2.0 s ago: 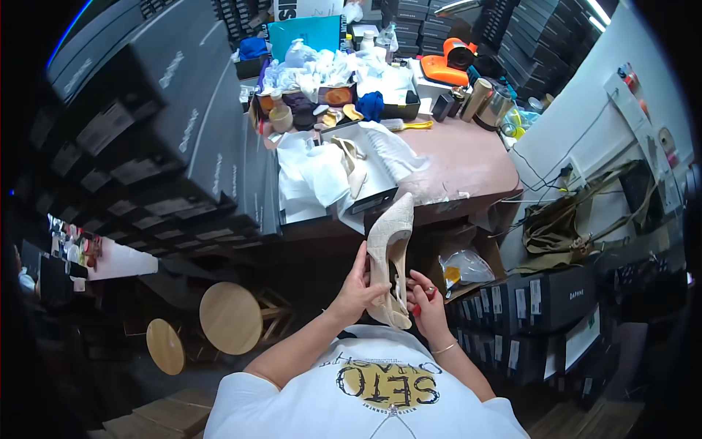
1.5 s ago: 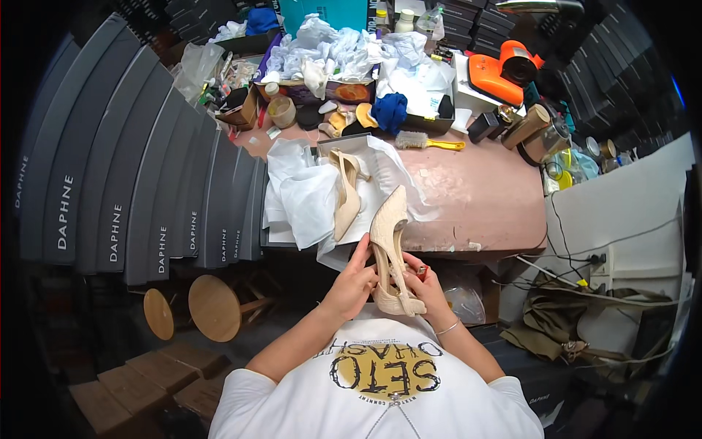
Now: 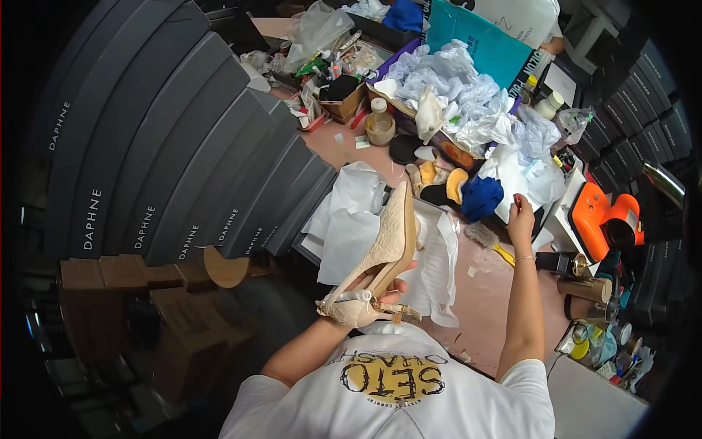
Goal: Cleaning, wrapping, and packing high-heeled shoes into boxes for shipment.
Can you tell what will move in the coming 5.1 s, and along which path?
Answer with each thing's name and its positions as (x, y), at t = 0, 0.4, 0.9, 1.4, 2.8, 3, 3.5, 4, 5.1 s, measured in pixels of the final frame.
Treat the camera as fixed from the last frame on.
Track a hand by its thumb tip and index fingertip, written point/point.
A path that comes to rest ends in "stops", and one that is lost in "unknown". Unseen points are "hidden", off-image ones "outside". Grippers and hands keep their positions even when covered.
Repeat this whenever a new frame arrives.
beige high-heeled shoe: (382, 258) (389, 253) (389, 252) (417, 269) (422, 277) (411, 273) (413, 288) (472, 314) (466, 297)
white tissue paper sheet: (349, 239) (349, 239) (349, 239) (349, 239) (349, 239) (349, 239) (349, 239) (354, 241) (435, 212)
small red lighter: (518, 204) (506, 211) (515, 220) stops
left hand: (378, 261)/(408, 261) (386, 261)/(415, 260) (370, 254)/(401, 253) (362, 251)/(373, 236) (415, 290)/(425, 290) (409, 286)/(422, 287) (410, 295)/(427, 303) (369, 211)/(357, 183) (370, 250)/(375, 211)
right hand: (514, 203)/(518, 194) (504, 212)/(506, 203) (470, 268)/(465, 261) (418, 320)/(422, 294) (398, 360)/(443, 325) (388, 355)/(443, 320) (378, 350)/(424, 314) (455, 356)/(468, 339) (484, 352)/(472, 330)

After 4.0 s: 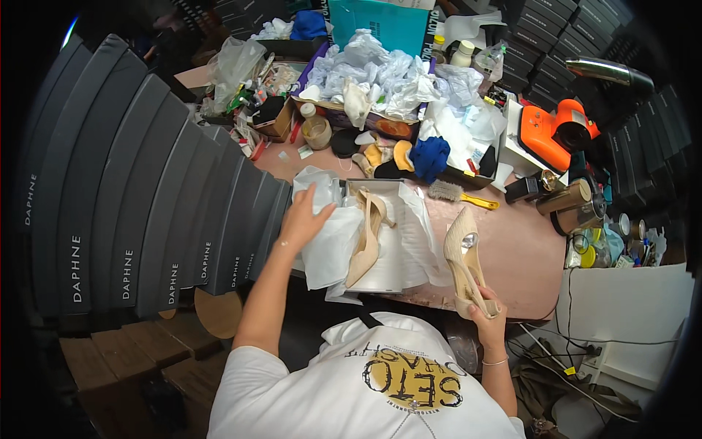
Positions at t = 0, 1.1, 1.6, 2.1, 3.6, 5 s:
beige high-heeled shoe: (466, 261) (453, 250) (459, 259) (463, 274) (446, 277) (321, 253)
white tissue paper sheet: (329, 241) (392, 185) (405, 193) (410, 201) (355, 217) (313, 221)
left hand: (331, 207)/(312, 187) (346, 243)/(336, 205) (378, 207)/(382, 196) (400, 220)/(405, 211) (319, 230)/(314, 227) (296, 216)/(327, 216)
right hand: (468, 306)/(474, 286) (496, 293)/(474, 277) (504, 300)/(481, 284) (504, 313)/(485, 299) (504, 304)/(471, 285) (359, 94)/(368, 88)

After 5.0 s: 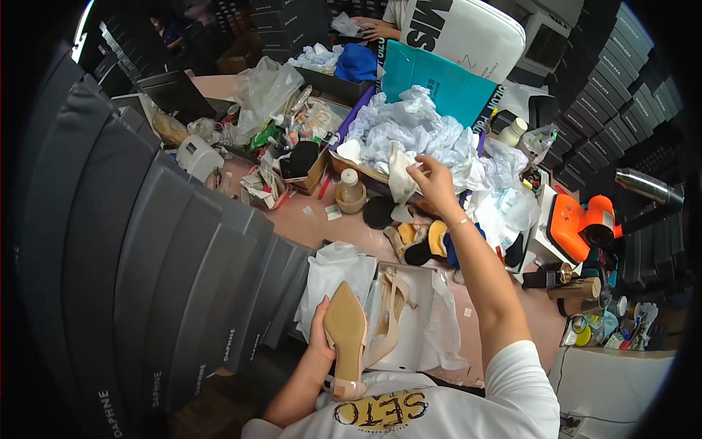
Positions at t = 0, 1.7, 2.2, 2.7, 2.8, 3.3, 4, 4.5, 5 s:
beige high-heeled shoe: (347, 338) (355, 334) (352, 339) (344, 343) (342, 343) (351, 376) (374, 395) stops
off-white cleaning cloth: (401, 173) (346, 176) (389, 203) (359, 183) (348, 186) (382, 367) (388, 382) (388, 394) (394, 403)
small clear bottle with white cap: (349, 185) (345, 186) (379, 179) (352, 188) stops
left hand: (324, 297)/(356, 300) (335, 306)/(363, 304) (327, 310)/(362, 308) (321, 313)/(347, 311) (321, 315)/(344, 310) (349, 340)/(372, 342) (388, 355)/(406, 358) (384, 361)/(402, 359) (382, 361)/(399, 360)
right hand: (409, 169)/(417, 161) (349, 188)/(344, 172) (410, 182)/(414, 174) (365, 181)/(368, 163) (351, 186)/(349, 170) (381, 358)/(378, 350) (402, 397)/(394, 390) (398, 401)/(388, 394) (404, 407)/(392, 401)

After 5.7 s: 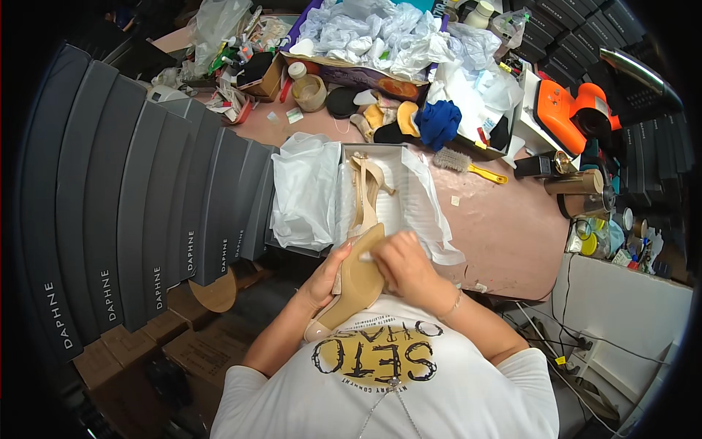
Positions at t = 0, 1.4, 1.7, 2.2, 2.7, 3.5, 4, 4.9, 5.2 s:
beige high-heeled shoe: (353, 283) (350, 279) (349, 277) (353, 282) (352, 281) (360, 283) (316, 232) (316, 205) (316, 205)
off-white cleaning cloth: (370, 256) (363, 292) (360, 289) (401, 262) (376, 286) (369, 220) (395, 260) (397, 249) (404, 247)
left hand: (347, 242)/(371, 238) (346, 242)/(369, 243) (344, 240)/(369, 241) (341, 242)/(369, 236) (345, 243)/(373, 238) (349, 242)/(375, 241) (294, 202)/(320, 183) (376, 225)/(364, 217) (371, 214)/(366, 213)
right hand: (377, 260)/(375, 253) (374, 302)/(365, 294) (369, 299)/(361, 292) (408, 255)/(401, 243) (386, 297)/(373, 284) (377, 235)/(375, 227) (402, 224)/(397, 224) (412, 219)/(405, 214) (421, 214)/(414, 211)

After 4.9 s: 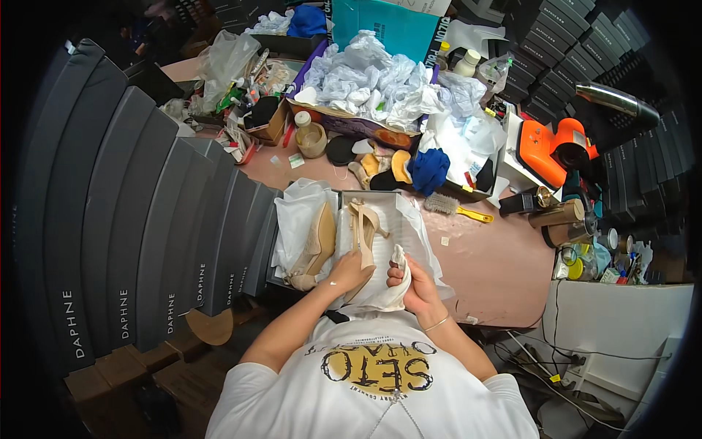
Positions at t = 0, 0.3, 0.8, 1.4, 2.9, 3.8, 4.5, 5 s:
beige high-heeled shoe: (363, 241) (362, 248) (365, 304) (364, 319) stops
off-white cleaning cloth: (393, 285) (400, 283) (387, 288) (359, 306) (367, 324) hidden (367, 311) (381, 314)
left hand: (372, 265)/(360, 258) (367, 255)/(362, 254) (355, 281)/(367, 274) (362, 293)/(386, 298) (361, 305)/(384, 298) (363, 298)/(380, 297) (362, 294)/(386, 296) (367, 304)/(383, 298)
right hand: (406, 258)/(400, 254) (414, 253)/(408, 251) (389, 277)/(387, 275) (374, 321)/(369, 315) (383, 331)/(379, 326) (370, 334)/(365, 330) (375, 329)/(368, 316) (367, 342)/(354, 336)

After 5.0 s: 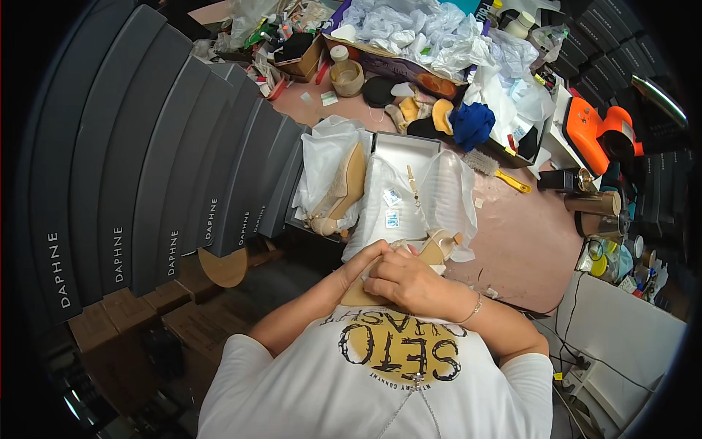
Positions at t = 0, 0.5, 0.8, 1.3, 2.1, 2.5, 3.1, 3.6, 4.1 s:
beige high-heeled shoe: (384, 274) (392, 259) (399, 233) (360, 220) (393, 221) (457, 280) (433, 329) (429, 268) (436, 276)
off-white cleaning cloth: (404, 271) (418, 276) (432, 269) (421, 227) (425, 73) stops
left hand: (391, 258)/(408, 255) (383, 242)/(405, 238) (380, 222)/(405, 210) (337, 215)/(361, 200) (370, 188)/(408, 183) (415, 265)/(442, 252) (408, 259)/(432, 265) (420, 266)/(442, 275) (425, 287)/(433, 274)
right hand: (386, 301)/(372, 293) (427, 294)/(419, 285) (434, 275)/(431, 266) (424, 227)/(422, 216) (469, 154)/(453, 147) (525, 264)/(511, 265) (496, 347)/(489, 344) (441, 362)/(468, 346) (423, 347)/(437, 310)

